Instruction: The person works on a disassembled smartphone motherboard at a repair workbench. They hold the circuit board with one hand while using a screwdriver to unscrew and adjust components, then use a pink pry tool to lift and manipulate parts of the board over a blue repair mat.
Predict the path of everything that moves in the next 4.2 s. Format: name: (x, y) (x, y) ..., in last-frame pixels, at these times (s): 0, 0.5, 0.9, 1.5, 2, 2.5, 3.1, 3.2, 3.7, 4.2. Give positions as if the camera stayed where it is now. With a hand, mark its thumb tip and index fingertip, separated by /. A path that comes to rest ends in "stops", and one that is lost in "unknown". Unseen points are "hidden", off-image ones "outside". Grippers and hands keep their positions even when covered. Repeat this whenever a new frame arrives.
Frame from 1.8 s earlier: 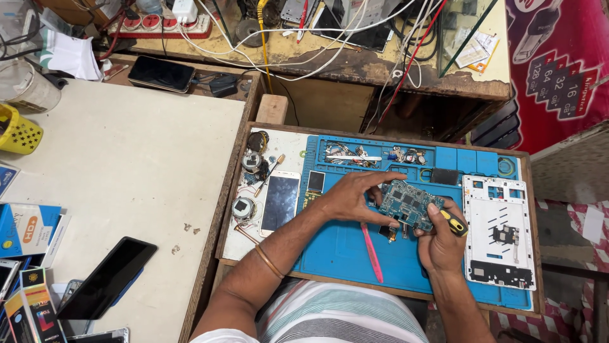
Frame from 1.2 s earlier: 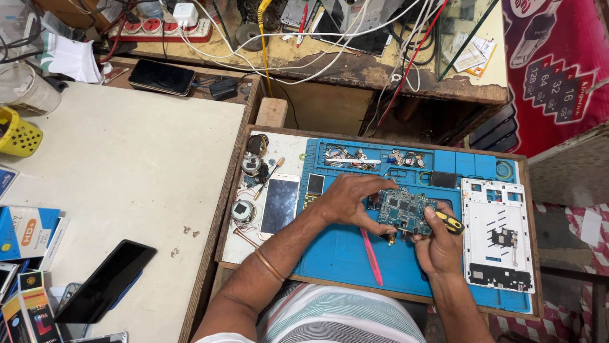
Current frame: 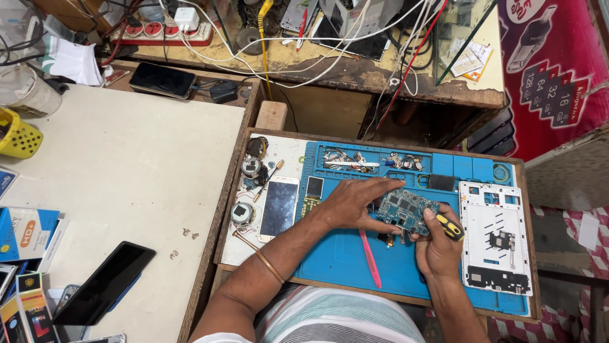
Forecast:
blue-green circuit board: (406, 211) (403, 212) (405, 208) (412, 203) (417, 205) (406, 208) (398, 215) (398, 215) (392, 212) (409, 219)
black and yellow screwdriver: (442, 219) (438, 220) (442, 221) (443, 228) (448, 228) (435, 234) (420, 233) (420, 232) (425, 230) (444, 218)
left hand: (394, 239)/(403, 182) (392, 236)/(398, 189) (391, 231)/(400, 176) (391, 217)/(393, 186) (391, 222)/(397, 189) (383, 204)/(383, 191) (384, 202)/(391, 187) (385, 202)/(391, 188) (377, 186)/(375, 193) (399, 233)/(393, 233)
right hand: (430, 211)/(429, 208) (425, 213)/(423, 209) (431, 212)/(429, 208) (431, 218)/(433, 213) (437, 216)/(435, 214) (419, 226)/(423, 220) (392, 238)/(408, 230) (390, 239)/(408, 230) (400, 238)/(417, 229) (435, 217)/(440, 206)

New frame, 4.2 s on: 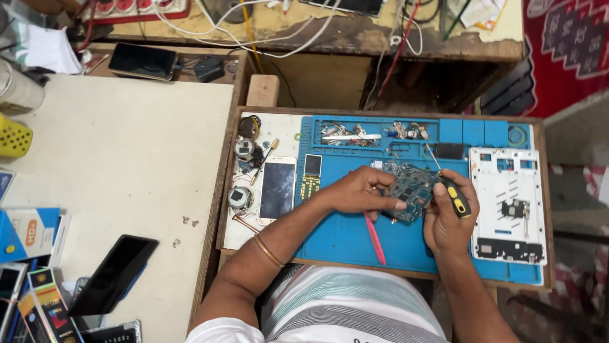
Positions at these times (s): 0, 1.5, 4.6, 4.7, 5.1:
blue-green circuit board: (411, 191) (405, 193) (394, 182) (397, 180) (392, 186)
black and yellow screwdriver: (449, 188) (448, 189) (423, 201) (426, 197) (426, 197)
left hand: (400, 207)/(394, 206) (384, 213)/(403, 165) unknown
right hand: (439, 187)/(445, 174) (438, 189)/(446, 177) (408, 199)/(408, 183) (411, 198)/(411, 182) (411, 198)/(413, 185)

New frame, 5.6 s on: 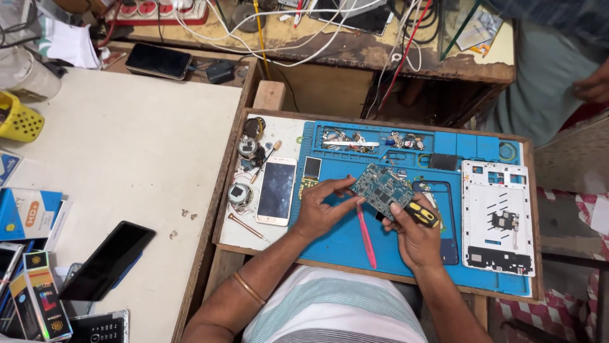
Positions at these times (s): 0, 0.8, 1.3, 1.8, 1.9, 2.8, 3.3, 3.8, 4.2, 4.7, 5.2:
left hand: (358, 203)/(353, 180) (361, 199)/(352, 180) (364, 200)/(361, 174) (366, 204)/(361, 175) (367, 206)/(362, 177) (366, 205)/(364, 171) (366, 204)/(364, 173) (364, 202)/(356, 178) (364, 203)/(357, 180) (365, 204)/(361, 172) (367, 208)/(359, 170)

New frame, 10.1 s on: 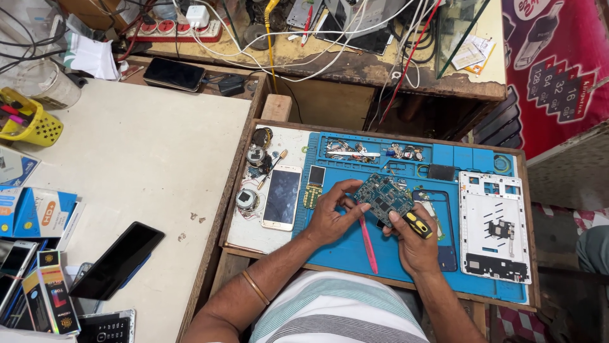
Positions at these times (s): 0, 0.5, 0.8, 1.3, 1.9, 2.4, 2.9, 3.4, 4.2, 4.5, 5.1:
blue-green circuit board: (383, 199) (385, 198) (385, 197) (381, 204) (377, 214) (366, 200) (365, 200) (369, 202) (368, 201) stops
black and yellow screwdriver: (410, 217) (412, 216) (411, 216) (412, 218) (409, 224) (395, 230) (384, 228) (380, 231) (376, 232) (382, 230) (387, 225)
left hand: (365, 209)/(361, 184) (370, 215)/(364, 183) (371, 218)/(364, 180) (366, 217)/(361, 188) (369, 237)/(362, 187) (366, 220)/(350, 184) stops
right hand: (394, 215)/(394, 210) (395, 214)/(396, 208) (394, 214)/(395, 208) (398, 214)/(397, 209) (393, 221)/(392, 215) (390, 238)/(398, 213) (378, 234)/(383, 212) (372, 240)/(377, 218) (372, 240)/(373, 219) (376, 238)/(377, 219) (385, 231)/(387, 213)

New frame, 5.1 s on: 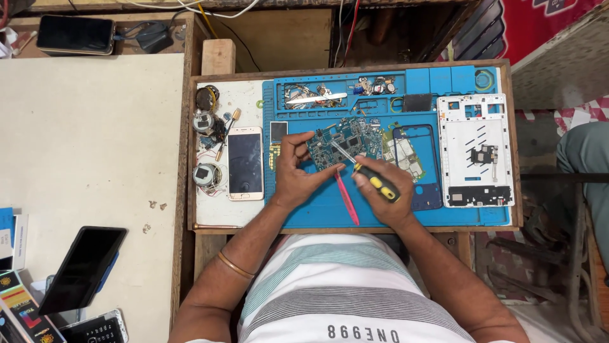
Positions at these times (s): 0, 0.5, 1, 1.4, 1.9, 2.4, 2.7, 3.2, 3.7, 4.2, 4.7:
right hand: (361, 177)/(361, 157) (368, 175)/(368, 157) (356, 182)/(356, 164) (359, 181)/(358, 163) (364, 178)/(363, 160) (359, 180)/(360, 161) (357, 182)/(359, 162) (356, 184)/(356, 166) stops

